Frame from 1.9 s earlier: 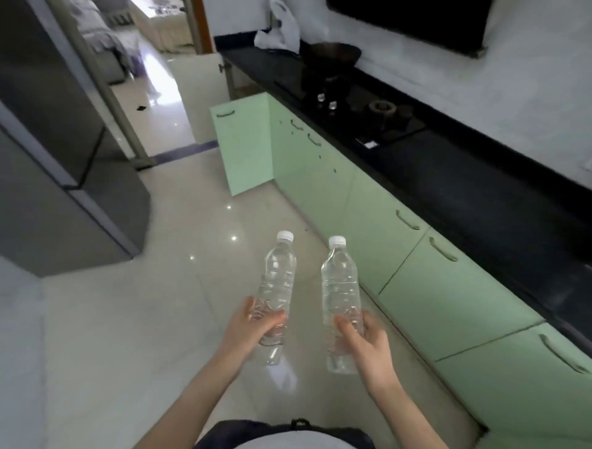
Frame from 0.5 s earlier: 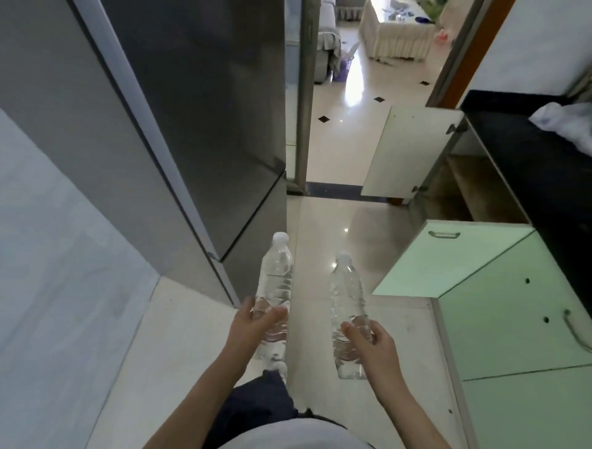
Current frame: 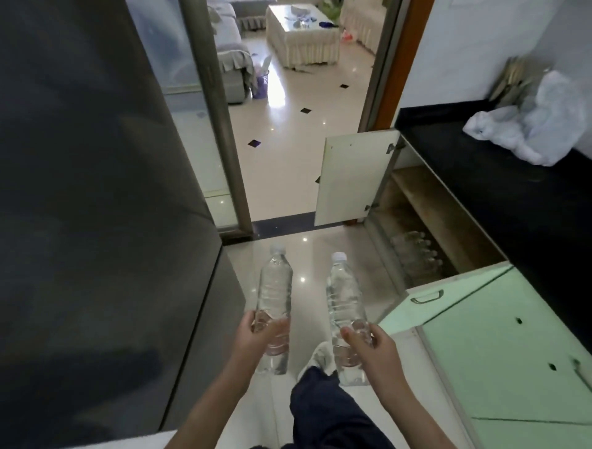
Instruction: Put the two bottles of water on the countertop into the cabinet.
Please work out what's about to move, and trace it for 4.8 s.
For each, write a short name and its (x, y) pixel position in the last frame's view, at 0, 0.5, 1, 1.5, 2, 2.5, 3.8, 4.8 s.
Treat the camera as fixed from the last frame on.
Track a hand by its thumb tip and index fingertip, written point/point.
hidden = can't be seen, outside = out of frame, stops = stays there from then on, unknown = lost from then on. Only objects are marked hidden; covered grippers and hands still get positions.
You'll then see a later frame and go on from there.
clear water bottle with white cap: (274, 310) (346, 145) (384, 136) (390, 184) (396, 238) (398, 250) (400, 249) (388, 227)
clear water bottle with white cap: (347, 318) (391, 189) (410, 189) (404, 229) (410, 277) (412, 280) (423, 273) (423, 274)
left hand: (289, 321)/(275, 317) (347, 173)/(338, 174) (376, 164)/(375, 165) (383, 204)/(380, 204) (391, 249)/(391, 248) (397, 257)/(398, 257) (398, 256)/(400, 256) (383, 236)/(384, 232)
right hand: (343, 333)/(346, 332) (386, 191)/(388, 196) (402, 185)/(403, 189) (398, 226)/(399, 228) (405, 271)/(407, 275) (406, 273)/(407, 279) (410, 270)/(423, 274) (395, 249)/(403, 245)

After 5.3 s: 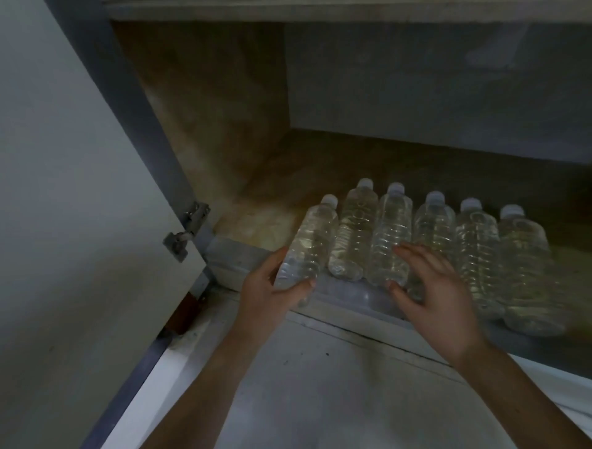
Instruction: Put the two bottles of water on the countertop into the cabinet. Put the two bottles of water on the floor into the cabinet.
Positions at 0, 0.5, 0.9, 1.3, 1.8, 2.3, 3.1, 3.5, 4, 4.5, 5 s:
clear water bottle with white cap: (308, 246) (318, 224) (335, 88) (335, 88) (335, 88) hidden hidden hidden hidden hidden hidden
left hand: (311, 282)/(306, 257) (325, 254)/(318, 229) (303, 274)/(295, 262) unknown
right hand: (391, 284)/(394, 250) (391, 286)/(395, 251) (475, 303)/(466, 265) unknown

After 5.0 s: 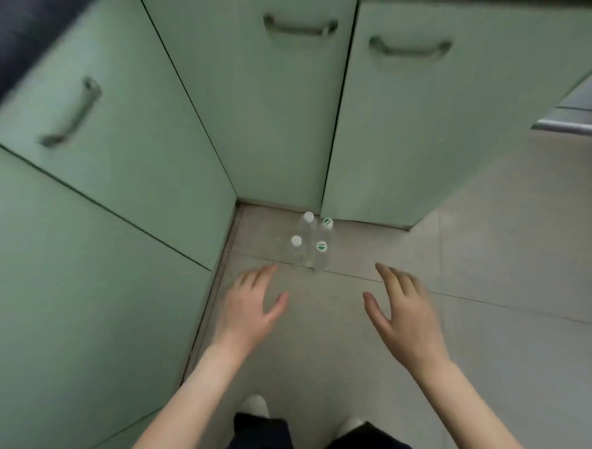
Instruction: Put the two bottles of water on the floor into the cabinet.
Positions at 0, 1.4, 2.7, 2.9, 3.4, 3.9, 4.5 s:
clear water bottle with white cap: (297, 254) (286, 276) hidden hidden hidden hidden hidden
water bottle with green-logo cap: (320, 257) (327, 281) hidden hidden hidden hidden hidden
left hand: (284, 292)/(273, 271) (297, 289)/(284, 272) unknown
right hand: (369, 293)/(378, 269) (316, 292)/(330, 277) unknown

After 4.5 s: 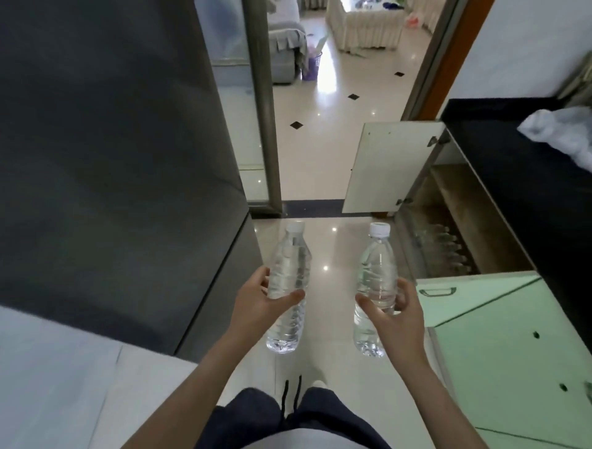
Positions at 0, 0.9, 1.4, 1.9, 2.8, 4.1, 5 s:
clear water bottle with white cap: (289, 287) (377, 103) (432, 105) (434, 143) (418, 220) (426, 223) (427, 221)
water bottle with green-logo cap: (375, 290) (416, 172) (453, 165) (439, 184) (421, 245) (432, 238) (432, 233)
left hand: (303, 294)/(286, 282) (371, 145)/(370, 137) (413, 148)/(412, 141) (417, 174)/(417, 171) (422, 227)/(421, 226) (427, 230)/(430, 226) (421, 230)/(429, 223)
right hand: (356, 298)/(381, 281) (404, 174)/(425, 178) (438, 170)/(457, 177) (426, 189)/(441, 198) (417, 242)/(424, 244) (433, 231)/(434, 237) (420, 233)/(436, 235)

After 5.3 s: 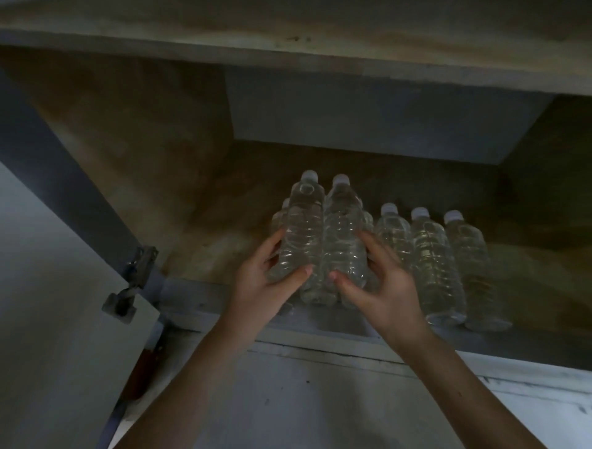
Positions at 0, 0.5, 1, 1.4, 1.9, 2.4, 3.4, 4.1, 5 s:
clear water bottle with white cap: (302, 231) outside outside hidden hidden hidden hidden hidden hidden
water bottle with green-logo cap: (344, 239) (387, 213) (387, 213) hidden hidden hidden hidden hidden hidden
left hand: (308, 272)/(296, 229) (284, 333)/(277, 306) unknown
right hand: (331, 274)/(351, 230) (516, 347)/(481, 302) unknown

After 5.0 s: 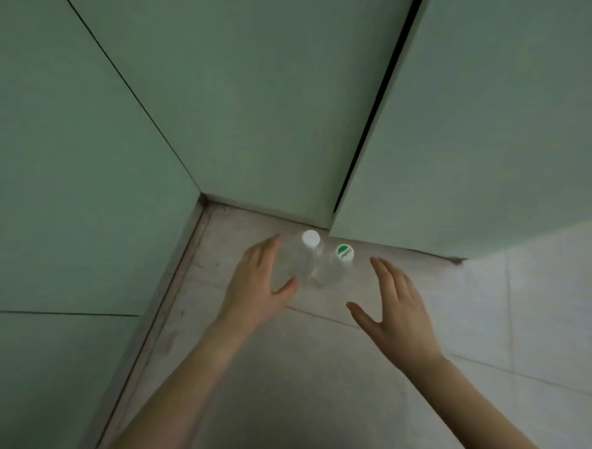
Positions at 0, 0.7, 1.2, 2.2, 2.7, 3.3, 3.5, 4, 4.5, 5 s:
clear water bottle with white cap: (303, 257) (304, 251) (288, 305) hidden hidden hidden hidden hidden hidden hidden
water bottle with green-logo cap: (334, 266) (336, 264) (378, 322) hidden hidden hidden hidden hidden hidden hidden
left hand: (297, 278)/(276, 236) (312, 275)/(304, 243) (311, 360)/(286, 314) unknown
right hand: (350, 302)/(375, 262) (322, 284)/(333, 259) (349, 370)/(365, 328) unknown

